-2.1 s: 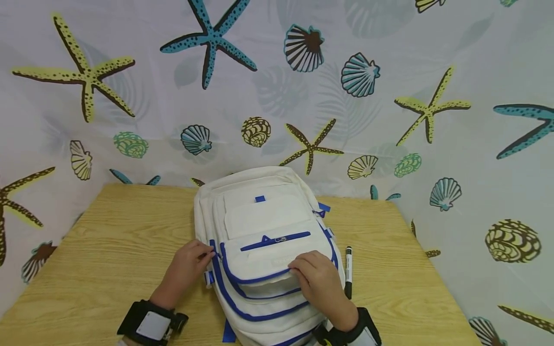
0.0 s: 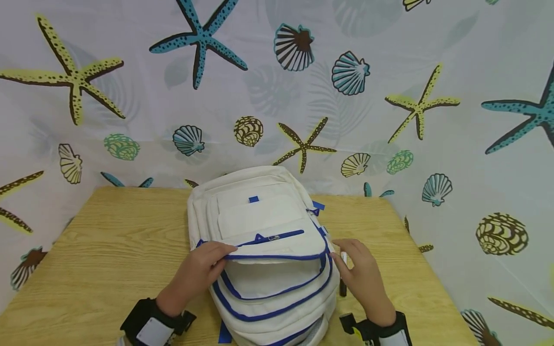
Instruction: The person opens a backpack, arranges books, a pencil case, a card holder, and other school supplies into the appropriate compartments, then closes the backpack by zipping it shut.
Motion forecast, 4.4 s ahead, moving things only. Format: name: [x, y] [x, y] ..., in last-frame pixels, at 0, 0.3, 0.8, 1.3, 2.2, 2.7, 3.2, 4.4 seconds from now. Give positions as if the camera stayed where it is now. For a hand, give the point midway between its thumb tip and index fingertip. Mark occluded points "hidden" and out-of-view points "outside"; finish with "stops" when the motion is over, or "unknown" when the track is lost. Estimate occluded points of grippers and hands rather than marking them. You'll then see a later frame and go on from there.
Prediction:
white marker with black cap: [343, 271] [343, 271] [344, 267] [341, 265] [355, 259] [351, 261] [318, 256] [284, 247]
left hand: [236, 250] [235, 239] [233, 234] [233, 235] [234, 234] [233, 229] stops
right hand: [330, 245] [341, 250] [337, 259] [337, 262] [357, 263] [356, 270] [328, 263] [285, 237]

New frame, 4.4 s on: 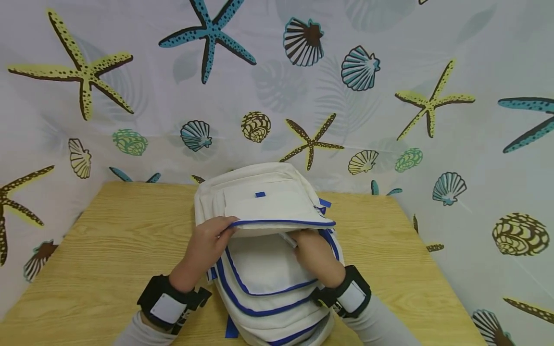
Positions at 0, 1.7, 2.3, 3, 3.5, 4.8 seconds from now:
left hand: [242, 223] [244, 262] [245, 273] [228, 249] [226, 246] [221, 252]
right hand: [292, 235] [331, 255] [329, 262] [328, 264] [319, 264] [317, 267]

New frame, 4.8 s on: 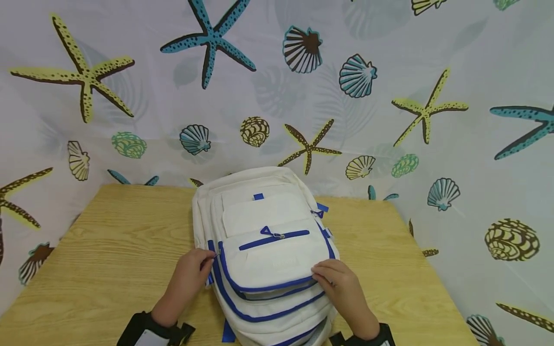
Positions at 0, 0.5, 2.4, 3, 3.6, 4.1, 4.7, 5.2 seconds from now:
left hand: [219, 255] [220, 260] [234, 286] [237, 291] [237, 292] [242, 295] [250, 298] [256, 301]

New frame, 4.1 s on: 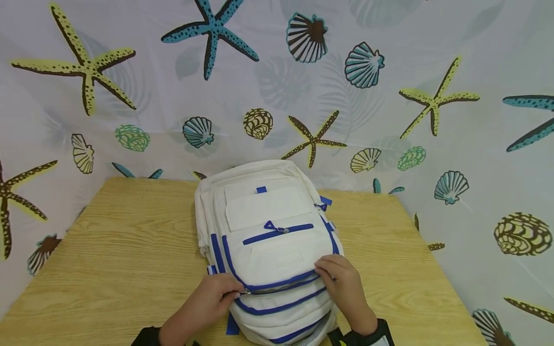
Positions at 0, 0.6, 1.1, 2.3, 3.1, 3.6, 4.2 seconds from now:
left hand: [245, 289] [254, 292] [260, 294] [246, 275] [246, 275] [245, 276] [249, 281]
right hand: [316, 264] [315, 264] [315, 264] [302, 273] [255, 306] stops

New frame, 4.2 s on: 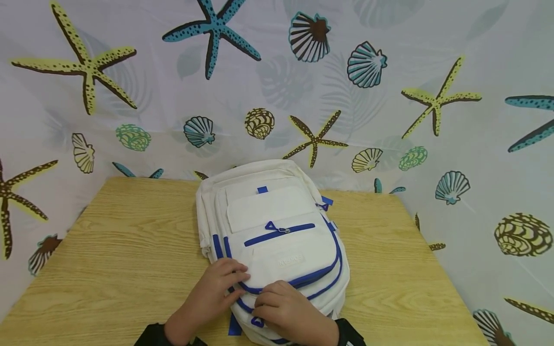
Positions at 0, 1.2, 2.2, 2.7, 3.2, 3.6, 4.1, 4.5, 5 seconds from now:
right hand: [258, 309] [280, 300] [296, 295] [310, 289] [320, 284] [325, 281] [332, 278] [330, 277] [326, 278]

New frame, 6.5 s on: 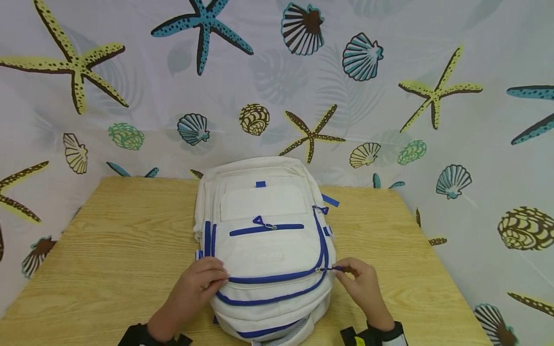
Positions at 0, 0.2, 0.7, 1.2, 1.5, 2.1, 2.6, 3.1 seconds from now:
left hand: [231, 274] [230, 262] [227, 257] stops
right hand: [332, 264] [332, 259] [332, 251] [330, 238] [328, 229] [325, 216] [323, 212] [322, 207]

